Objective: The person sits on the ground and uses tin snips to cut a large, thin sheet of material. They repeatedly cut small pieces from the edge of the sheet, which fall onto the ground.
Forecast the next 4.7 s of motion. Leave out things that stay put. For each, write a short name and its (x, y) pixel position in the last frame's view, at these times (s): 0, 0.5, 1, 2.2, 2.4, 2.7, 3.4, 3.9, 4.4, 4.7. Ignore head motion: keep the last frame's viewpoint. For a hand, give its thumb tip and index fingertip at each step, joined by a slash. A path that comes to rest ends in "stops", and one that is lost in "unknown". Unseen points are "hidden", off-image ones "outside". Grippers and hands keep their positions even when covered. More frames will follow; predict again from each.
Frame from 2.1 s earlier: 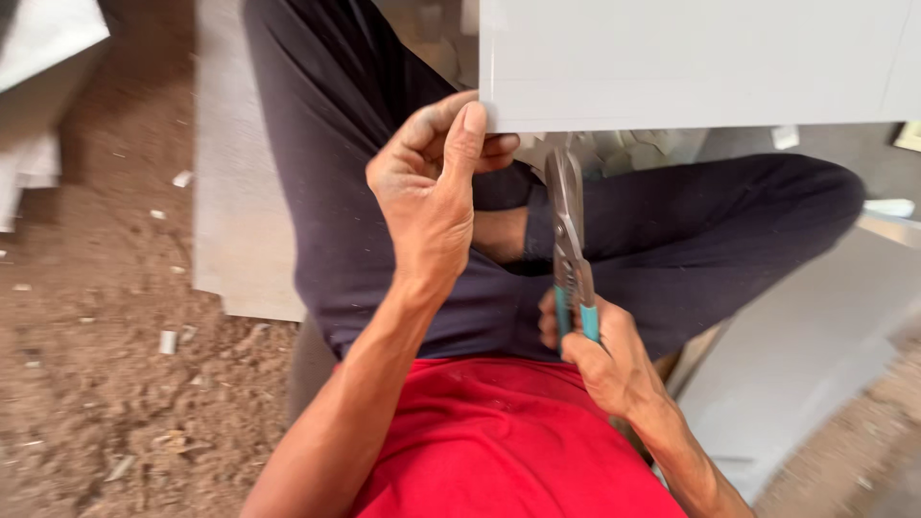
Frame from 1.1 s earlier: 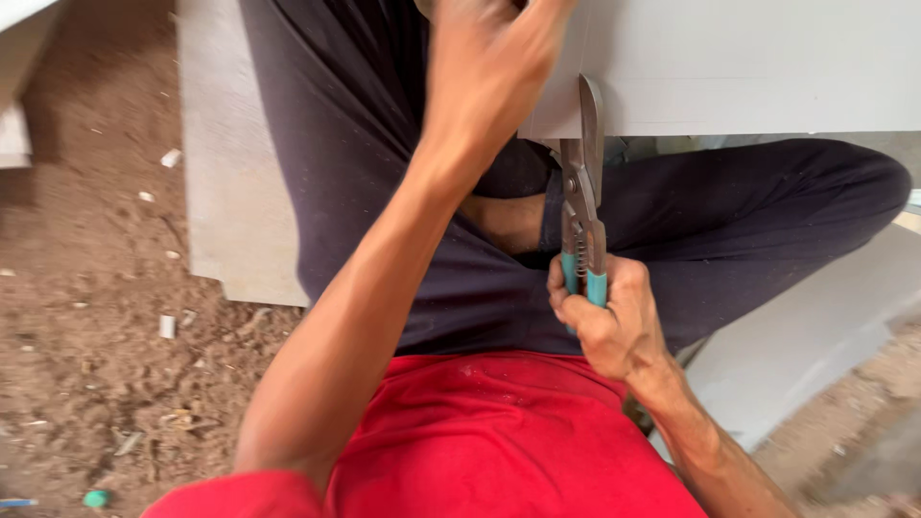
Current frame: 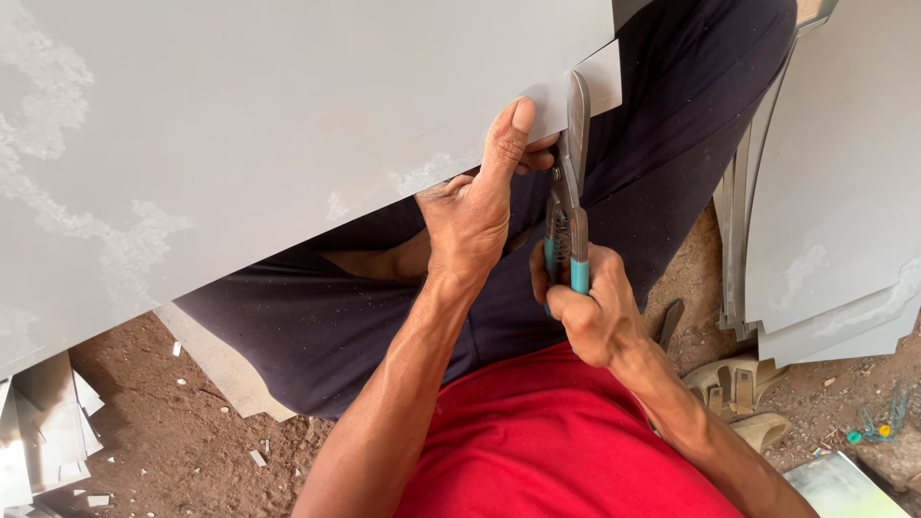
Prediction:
tin snips with teal handles: (568, 190) (573, 208) (485, 156) (468, 227) (470, 219) (442, 248) (440, 222) (541, 229) (537, 194) (532, 199)
plain grey metal sheet: (273, 122) outside outside outside outside outside hidden hidden hidden hidden
mottled grey metal sheet: hidden hidden outside outside outside outside (378, 19) (209, 164) (249, 170) (223, 185)
left hand: (528, 126)/(531, 111) (494, 85)/(462, 74) (205, 235)/(158, 199) outside (222, 251)/(180, 209) (270, 243)/(280, 219) (185, 178)/(238, 200) (401, 165)/(421, 153) (459, 161)/(468, 138) (373, 135)/(382, 122)
right hand: (560, 295)/(541, 281) (583, 289)/(573, 283) (525, 275)/(496, 253) (505, 317)/(483, 302) (507, 300)/(491, 292) (494, 350)/(459, 302) (488, 309)/(487, 309) (544, 340)/(507, 281) (549, 316)/(523, 280) (556, 280)/(549, 269)

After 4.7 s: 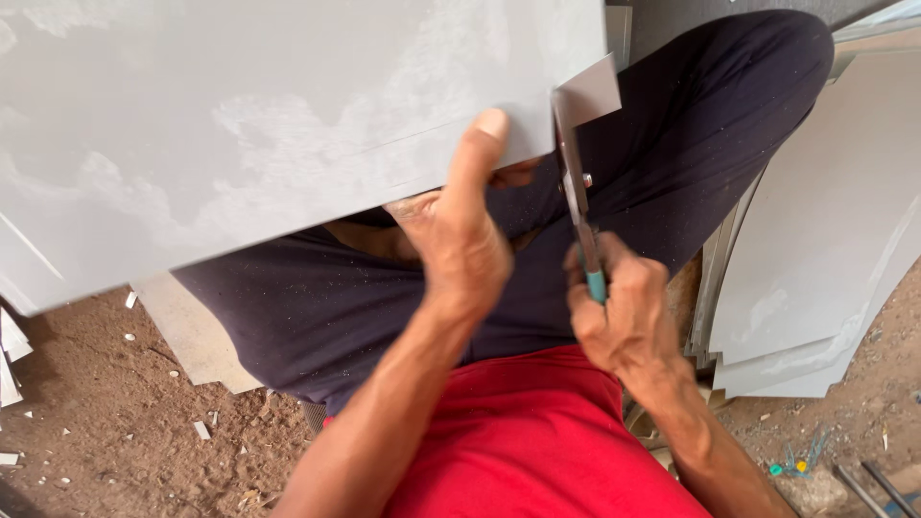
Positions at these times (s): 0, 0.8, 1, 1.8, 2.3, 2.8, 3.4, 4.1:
tin snips with teal handles: (577, 199) (512, 236) (474, 227) (454, 215) (581, 225) (582, 170) (577, 190) (557, 200)
mottled grey metal sheet: (288, 115) (506, 16) (519, 24) (503, 44) (300, 93) (275, 116) (257, 106) (321, 47)
left hand: (488, 91)/(486, 84) (304, 187)/(313, 170) (335, 186)/(338, 165) (276, 70)/(300, 106) (531, 110)/(538, 95) (541, 115)/(537, 95) (532, 66)/(487, 52) (44, 214)/(71, 203)
right hand: (586, 279)/(577, 269) (540, 328)/(515, 298) (505, 334)/(468, 285) (484, 309)/(480, 305) (571, 318)/(544, 264) (573, 287)/(548, 236) (595, 273)/(591, 265) (566, 289)/(546, 280)

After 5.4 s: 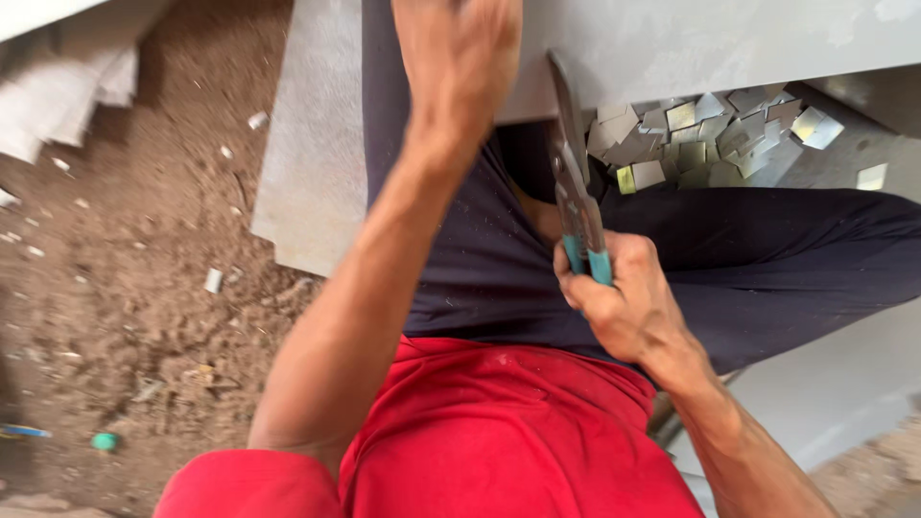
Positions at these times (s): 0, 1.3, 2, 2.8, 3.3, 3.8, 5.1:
tin snips with teal handles: (574, 180) (677, 252) (680, 277) (683, 267) (617, 243) (609, 210) (675, 252)
mottled grey metal sheet: (705, 46) (692, 48) (644, 55) (699, 63) (777, 80) (718, 38) (705, 8)
left hand: outside/(479, 29) (742, 151)/(678, 118) (600, 129)/(592, 138) (403, 47)/(404, 69) (544, 129)/(550, 121) (558, 130)/(565, 115) (735, 156)/(720, 140)
right hand: (581, 290)/(573, 287) (666, 333)/(659, 325) (646, 362)/(624, 341) (655, 348)/(642, 332) (614, 339)/(583, 287) (606, 316)/(580, 261) (629, 329)/(612, 273)

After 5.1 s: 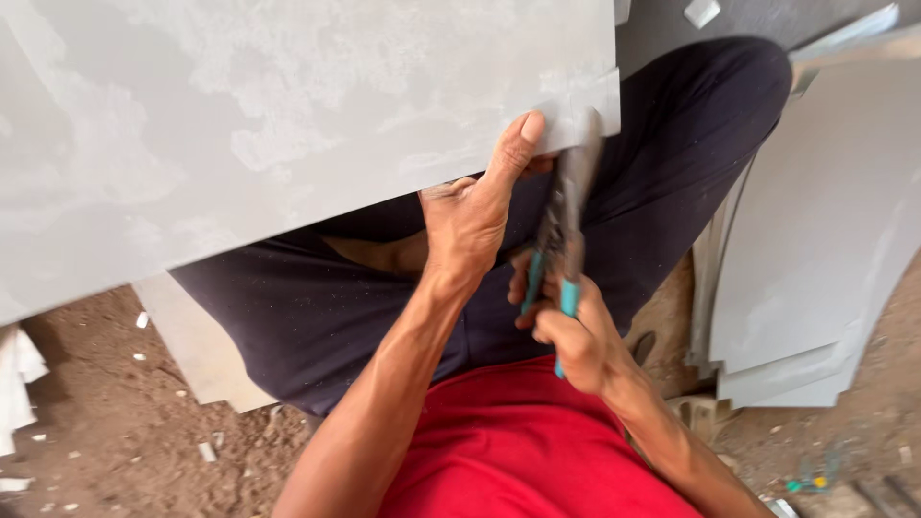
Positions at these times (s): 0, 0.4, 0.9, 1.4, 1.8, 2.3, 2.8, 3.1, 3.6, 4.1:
tin snips with teal handles: (563, 227) (572, 208) (586, 222) (578, 161) (427, 229) (495, 201) (489, 209) (464, 232) (448, 215) (478, 226)
mottled grey metal sheet: (295, 115) (304, 119) (267, 99) (205, 16) outside outside stops
two-tone grey metal sheet: hidden hidden hidden outside outside outside outside outside (343, 37) (409, 46)
left hand: (525, 136)/(520, 119) (545, 143)/(539, 126) (511, 113)/(490, 99) (448, 146)/(425, 120) outside outside (227, 152)/(190, 113) (306, 186)/(307, 162) (301, 201)/(307, 181) (236, 70)/(282, 104)
right hand: (550, 323)/(521, 273) (553, 309)/(531, 263) (607, 289)/(607, 281) (583, 268)/(558, 245) (484, 311)/(463, 303) (521, 291)/(500, 283) (521, 295)/(512, 287) (502, 323)/(465, 281) (487, 314)/(461, 287) (531, 312)/(507, 303)

